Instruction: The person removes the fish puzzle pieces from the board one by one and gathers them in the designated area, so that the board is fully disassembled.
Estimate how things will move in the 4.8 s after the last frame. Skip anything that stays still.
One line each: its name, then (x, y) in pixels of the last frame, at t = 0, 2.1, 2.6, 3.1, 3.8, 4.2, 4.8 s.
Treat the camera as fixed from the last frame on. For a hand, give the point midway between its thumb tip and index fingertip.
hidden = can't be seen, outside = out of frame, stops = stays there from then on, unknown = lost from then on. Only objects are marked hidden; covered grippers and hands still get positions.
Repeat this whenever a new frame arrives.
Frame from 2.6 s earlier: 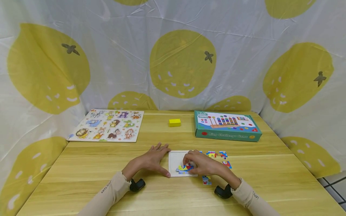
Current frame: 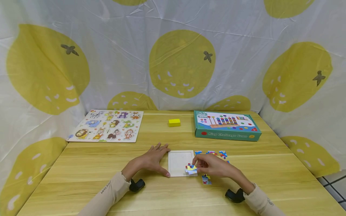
yellow and blue puzzle piece: (191, 170) (212, 175) (217, 177) (219, 179) stops
right hand: (192, 169) (212, 175) (217, 176) (219, 179) (219, 177) (214, 169) (200, 164)

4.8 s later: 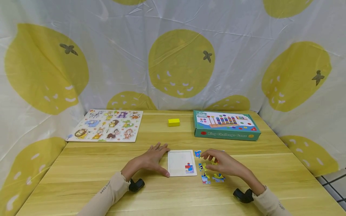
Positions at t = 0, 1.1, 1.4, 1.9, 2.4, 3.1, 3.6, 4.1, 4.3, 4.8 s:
red and blue corner puzzle piece: (189, 169) (189, 169) (189, 169) (189, 168) (189, 168) (188, 167) (188, 167) (192, 168) (193, 168) (200, 168)
right hand: (200, 163) (187, 166) (186, 168) (186, 169) (186, 168) (185, 168) (185, 168) (189, 169) (190, 169) (197, 170)

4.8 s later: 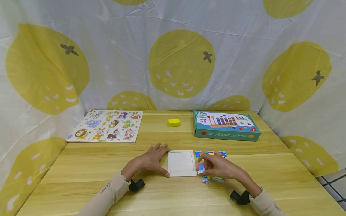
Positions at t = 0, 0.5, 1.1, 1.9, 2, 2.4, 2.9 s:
red and blue corner puzzle piece: (200, 168) (207, 169) (215, 170) (223, 172) (224, 172) (228, 175) (231, 176)
right hand: (197, 170) (203, 170) (212, 171) (221, 174) (221, 174) (225, 176) (228, 177)

